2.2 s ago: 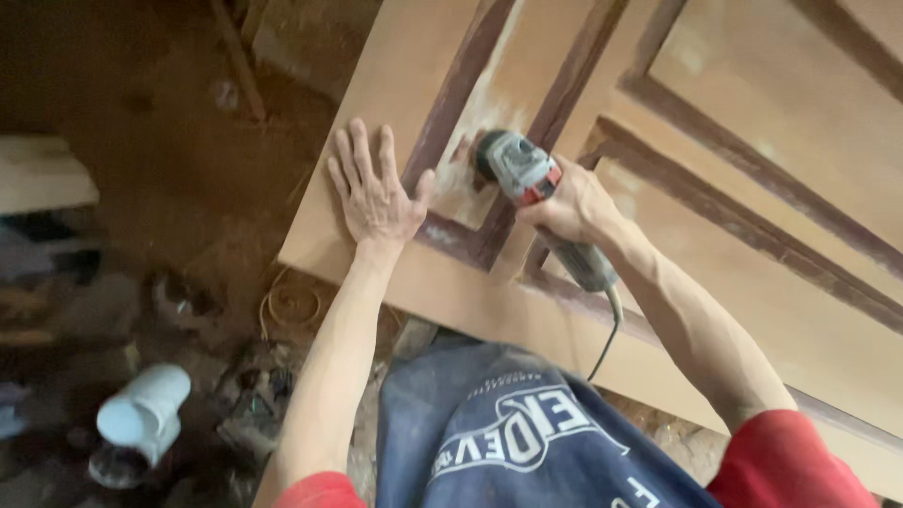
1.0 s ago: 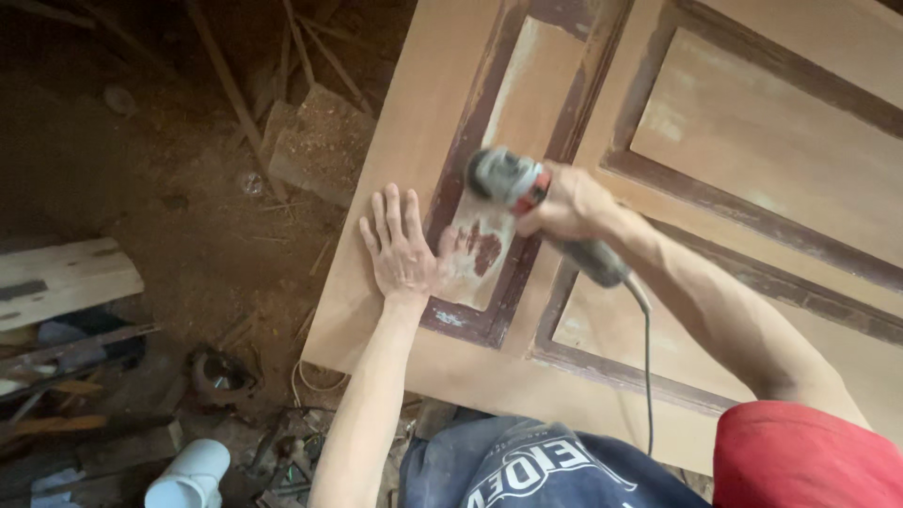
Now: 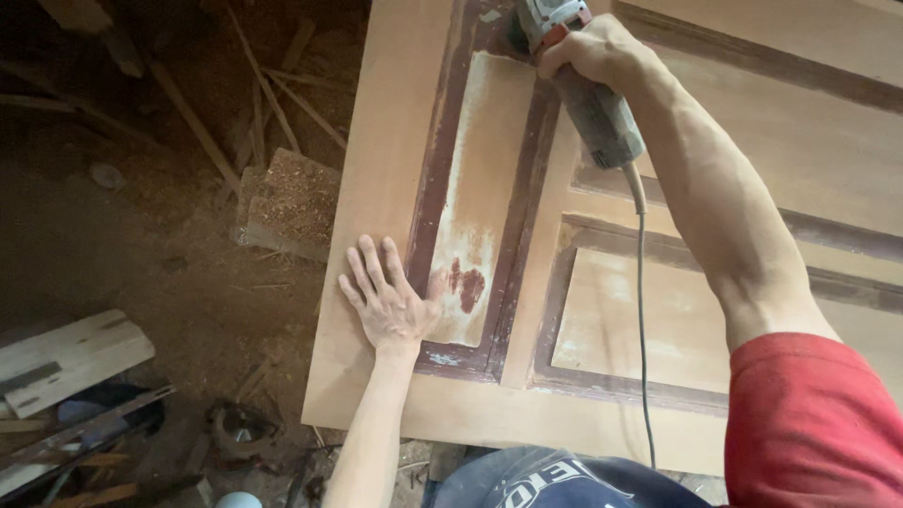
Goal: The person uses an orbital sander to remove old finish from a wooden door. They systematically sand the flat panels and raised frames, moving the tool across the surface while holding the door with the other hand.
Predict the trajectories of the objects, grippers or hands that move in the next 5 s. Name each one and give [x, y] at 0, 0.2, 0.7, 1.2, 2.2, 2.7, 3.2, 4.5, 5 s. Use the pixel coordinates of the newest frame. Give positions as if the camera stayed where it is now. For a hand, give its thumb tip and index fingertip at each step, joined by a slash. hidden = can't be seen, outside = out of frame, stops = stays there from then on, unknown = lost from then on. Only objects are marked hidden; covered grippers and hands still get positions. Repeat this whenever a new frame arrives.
gray and red corded power sander: [578, 73] [582, 79] [572, 76] [537, 70] [584, 86] [572, 68] [554, 63] [578, 79] [519, 296]
left hand: [438, 273]/[383, 238] [439, 275]/[382, 237] [437, 273]/[382, 237] [437, 272]/[383, 239] [439, 271]/[383, 238] [438, 275]/[385, 240] [438, 270]/[384, 238] [434, 269]/[384, 239] [392, 282]/[376, 257]
right hand: [548, 69]/[565, 64] [545, 71]/[562, 63] [534, 68]/[551, 62] [501, 58]/[515, 46] [546, 85]/[557, 78] [540, 55]/[556, 48] [519, 50]/[535, 46] [542, 74]/[551, 62] [503, 315]/[505, 274]

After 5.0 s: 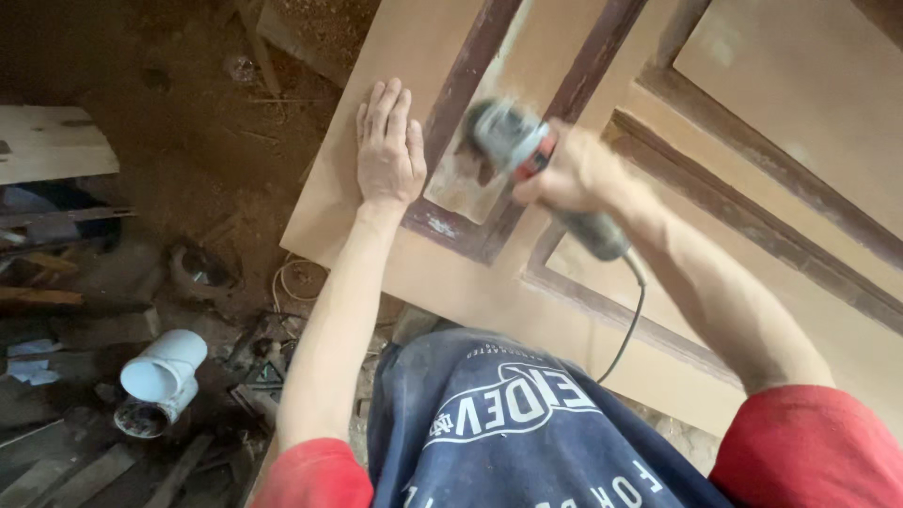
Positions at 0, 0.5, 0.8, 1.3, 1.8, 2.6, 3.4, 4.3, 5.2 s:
gray and red corded power sander: [547, 179] [545, 198] [532, 204] [529, 190] [520, 247] [513, 195] outside [642, 29] [602, 136]
left hand: [415, 127]/[405, 94] [410, 146]/[396, 109] [409, 148]/[397, 112] [407, 146]/[397, 114] [404, 147]/[394, 117] [409, 151]/[393, 117] [446, 172]/[401, 104] [445, 171]/[403, 102] [423, 147]/[403, 104]
right hand: [526, 193]/[540, 153] [527, 194]/[538, 160] [515, 206]/[524, 185] [504, 206]/[514, 178] [500, 264]/[518, 222] [486, 209]/[506, 172] outside [607, 19]/outside [573, 141]/[583, 114]

